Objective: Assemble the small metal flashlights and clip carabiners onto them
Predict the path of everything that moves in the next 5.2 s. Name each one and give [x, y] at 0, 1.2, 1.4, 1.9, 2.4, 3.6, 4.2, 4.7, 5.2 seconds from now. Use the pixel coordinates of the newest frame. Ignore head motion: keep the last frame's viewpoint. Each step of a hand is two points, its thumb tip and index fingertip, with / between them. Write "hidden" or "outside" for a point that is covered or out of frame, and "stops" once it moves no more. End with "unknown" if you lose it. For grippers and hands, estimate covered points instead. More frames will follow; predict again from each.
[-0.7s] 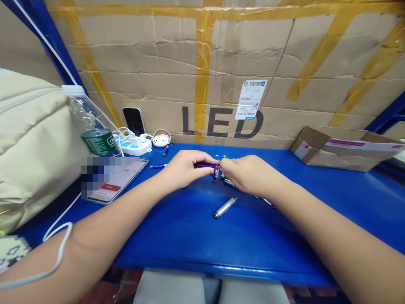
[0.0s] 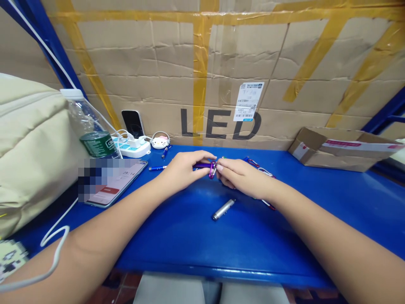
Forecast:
purple flashlight: [202, 165] [175, 157] hidden hidden hidden hidden hidden hidden hidden
red carabiner: hidden hidden hidden hidden hidden [268, 188] [271, 186] [258, 176] [223, 171]
left hand: [209, 169]/[216, 160] [177, 156]/[182, 154] [176, 153]/[182, 154] [174, 174]/[171, 178] [185, 176]/[182, 172] [210, 175]/[205, 175] [207, 169]/[208, 170] [215, 173]/[212, 177] [223, 171]/[216, 180]
right hand: [215, 166]/[223, 179] [221, 173]/[225, 179] [223, 171]/[229, 176] [224, 173]/[229, 178] [221, 180]/[222, 183] [263, 184]/[275, 184] [270, 187]/[277, 188] [264, 184]/[270, 185] [227, 181]/[232, 183]

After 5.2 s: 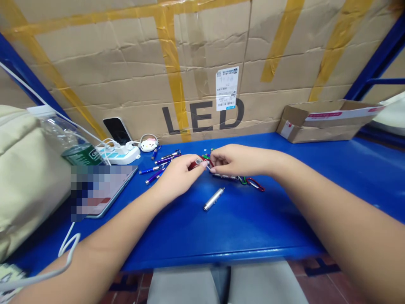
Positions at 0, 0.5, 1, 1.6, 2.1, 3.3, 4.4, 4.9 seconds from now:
red flashlight: [193, 165] [187, 155] [190, 162] [193, 170] [190, 163] hidden hidden hidden
red carabiner: [208, 163] [203, 155] [207, 149] [205, 149] [203, 151] hidden hidden hidden
red flashlight: hidden hidden hidden hidden hidden [207, 160] [192, 170] [192, 162]
red carabiner: [256, 184] [256, 184] [256, 184] [256, 184] [256, 184] [259, 183] [205, 158] [204, 156]
left hand: [207, 163]/[202, 173] [202, 153]/[200, 161] [201, 159]/[199, 168] [203, 156]/[206, 167] [195, 150]/[200, 161] [204, 162]/[206, 162] [204, 167]/[209, 170] [198, 160]/[203, 160]
right hand: [212, 172]/[218, 173] [204, 161]/[211, 171] [207, 154]/[214, 162] [207, 157]/[211, 153] [207, 156]/[211, 154] [253, 187]/[262, 180] [206, 164]/[219, 173] [206, 164]/[215, 170]

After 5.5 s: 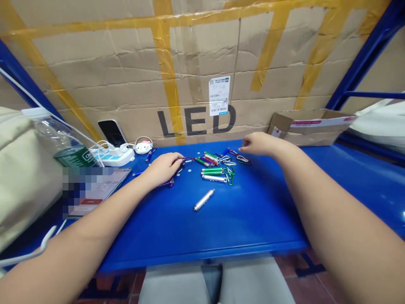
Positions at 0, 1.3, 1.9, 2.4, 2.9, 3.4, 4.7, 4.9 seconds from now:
red flashlight: [211, 160] [216, 146] [185, 157] [181, 156] [184, 163] [186, 158] hidden hidden
red carabiner: [235, 152] [230, 135] [201, 159] [197, 156] [199, 153] [198, 154] hidden hidden
left hand: [183, 160]/[185, 161] [216, 151]/[218, 150] [197, 158]/[189, 166] [192, 155]/[186, 162] [195, 162]/[188, 171] [196, 156]/[196, 161] [211, 178]/[211, 174] [209, 177]/[207, 176]
right hand: [240, 151]/[245, 152] [228, 135]/[230, 142] [199, 165]/[207, 166] [195, 159]/[202, 169] [198, 158]/[206, 165] [199, 160]/[205, 163] [227, 179]/[239, 176] [226, 176]/[236, 176]

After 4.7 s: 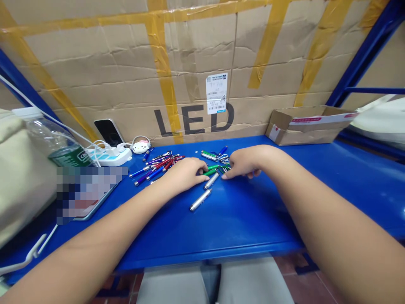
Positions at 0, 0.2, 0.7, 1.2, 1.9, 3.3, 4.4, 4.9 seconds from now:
green flashlight: [209, 172] [209, 173] [202, 166] [187, 155] [181, 152] [183, 155] [156, 160] [156, 160]
green carabiner: hidden [224, 166] [215, 158] [208, 161] [195, 159] [197, 152] hidden hidden
green carabiner: hidden hidden hidden hidden hidden hidden [209, 165] [201, 157]
left hand: [209, 177]/[208, 174] [206, 176]/[205, 175] [199, 169]/[202, 167] [200, 155]/[193, 162] [192, 153]/[187, 162] [192, 155]/[184, 166] [202, 168]/[207, 163] [201, 157]/[199, 164]
right hand: [224, 179]/[237, 175] [223, 175]/[234, 175] [213, 166]/[223, 171] [199, 152]/[208, 162] [192, 161]/[201, 166] [196, 157]/[203, 161] [207, 169]/[217, 172] [206, 163]/[208, 163]

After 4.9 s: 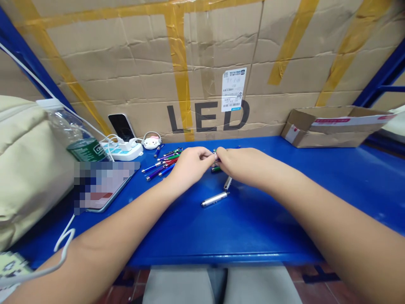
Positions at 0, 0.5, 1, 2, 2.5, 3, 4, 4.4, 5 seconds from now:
green flashlight: [216, 169] [221, 168] [217, 158] [212, 153] [175, 151] [181, 148] stops
green carabiner: [216, 155] [234, 143] [225, 149] [225, 152] hidden hidden hidden hidden hidden
green flashlight: hidden hidden hidden [201, 170] [201, 170] [201, 170] [201, 171] [207, 164] [205, 159]
green carabiner: hidden [247, 168] hidden hidden [242, 166] [223, 164] [214, 155] stops
left hand: [217, 156]/[214, 163] [219, 172]/[220, 169] [213, 162]/[215, 160] [208, 156]/[213, 153] [173, 151]/[175, 151] [218, 164]/[218, 163] [199, 172]/[205, 168] [209, 167]/[210, 164] [208, 162]/[208, 161]
right hand: [221, 162]/[222, 163] [233, 149]/[238, 155] [224, 154]/[230, 160] [222, 158]/[229, 163] [242, 171]/[251, 171] [222, 172]/[231, 171] [215, 159]/[221, 166] stops

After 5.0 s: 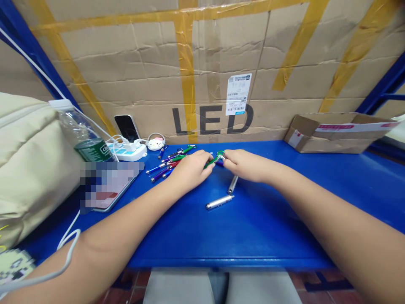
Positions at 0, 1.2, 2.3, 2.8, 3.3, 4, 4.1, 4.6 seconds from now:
purple flashlight: [220, 163] [220, 163] [220, 163] [219, 165] [218, 161] [220, 156] stops
purple carabiner: hidden [259, 158] [216, 157] [229, 151] [227, 152] [229, 146] stops
left hand: [213, 164]/[212, 163] [192, 153]/[192, 153] [215, 157]/[214, 157] [216, 167]/[219, 166] [215, 163]/[219, 161] [214, 158]/[219, 156] stops
right hand: [221, 160]/[227, 166] [257, 160]/[264, 166] [217, 158]/[219, 160] [226, 154]/[232, 160] [226, 156]/[230, 162] [230, 150]/[231, 155] stops

